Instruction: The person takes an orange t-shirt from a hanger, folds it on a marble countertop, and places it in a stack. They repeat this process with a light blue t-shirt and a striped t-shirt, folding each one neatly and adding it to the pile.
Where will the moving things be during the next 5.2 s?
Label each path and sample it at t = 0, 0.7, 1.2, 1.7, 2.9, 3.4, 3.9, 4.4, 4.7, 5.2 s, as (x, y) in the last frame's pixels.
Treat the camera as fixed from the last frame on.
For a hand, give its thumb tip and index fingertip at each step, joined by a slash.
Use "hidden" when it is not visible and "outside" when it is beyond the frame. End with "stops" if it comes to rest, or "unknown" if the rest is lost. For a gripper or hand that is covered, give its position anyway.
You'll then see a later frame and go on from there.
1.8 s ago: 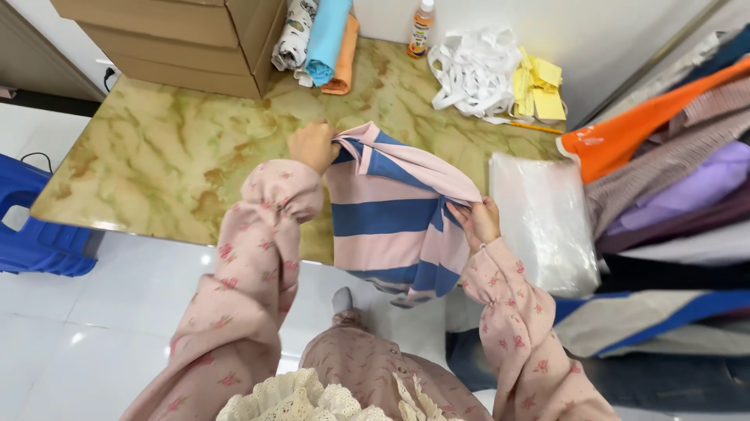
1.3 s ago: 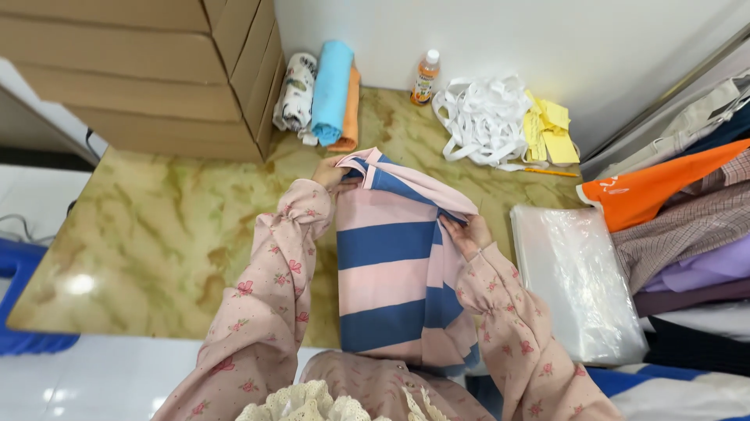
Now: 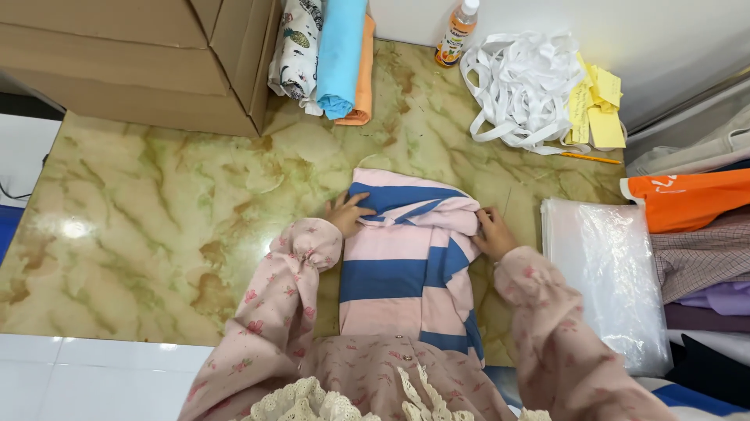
pink and blue striped t-shirt: (409, 260) (407, 266) (410, 266) (409, 269) (419, 270) (417, 271) (418, 258) (419, 256) (419, 266) (433, 266)
left hand: (359, 227)/(375, 214) (376, 211)/(384, 183) (379, 222)/(385, 216) (364, 213)/(377, 189) (386, 205)/(380, 178) (400, 210)/(395, 186) (395, 181)/(395, 183) (396, 189)/(396, 190) (414, 205)/(397, 180) (421, 227)/(416, 201)
right hand: (471, 237)/(473, 215) (447, 225)/(441, 193) (464, 220)/(458, 212) (461, 224)/(456, 199) (479, 218)/(484, 203) (466, 234)/(470, 203) (460, 215)/(460, 202) (463, 217)/(460, 181) (468, 229)/(458, 192) (455, 236)/(452, 192)

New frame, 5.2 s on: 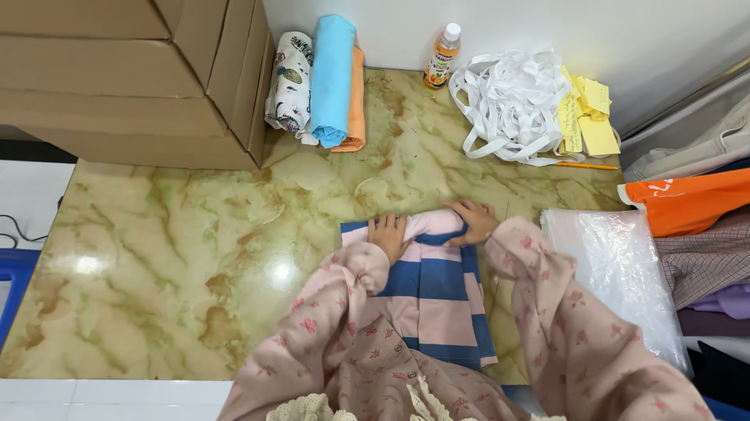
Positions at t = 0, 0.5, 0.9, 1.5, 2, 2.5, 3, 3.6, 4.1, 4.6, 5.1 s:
pink and blue striped t-shirt: (427, 278) (415, 285) (414, 290) (412, 291) (414, 263) (408, 242) (407, 244) (399, 241) (386, 243) (384, 258) (424, 224)
left hand: (412, 240)/(405, 214) (391, 238)/(387, 212) (381, 261)/(378, 229) (363, 270)/(340, 231) (352, 227)/(337, 210) (392, 265)/(385, 232) (381, 260)/(376, 222) (380, 236)/(373, 212) (355, 236)/(340, 220) (328, 238)/(326, 230) (340, 229)/(336, 229)
right hand: (446, 247)/(440, 202) (443, 256)/(429, 224) (441, 269)/(430, 221) (447, 271)/(440, 225) (451, 245)/(464, 205) (440, 260)/(456, 234) (462, 262)/(476, 223) (455, 265)/(458, 244) (430, 285)/(436, 254) (413, 298)/(422, 258) (432, 273)/(450, 234)

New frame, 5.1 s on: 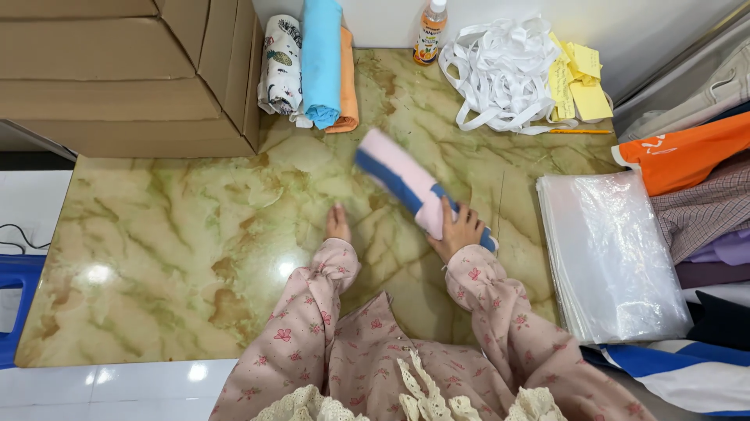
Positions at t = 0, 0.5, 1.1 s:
pink and blue striped t-shirt: (420, 189) (410, 177) (387, 126)
left hand: (338, 201)/(335, 204) (420, 189)/(401, 198) (365, 172)/(353, 162)
right hand: (430, 237)/(446, 197) (419, 216)/(418, 200) (379, 178)/(395, 138)

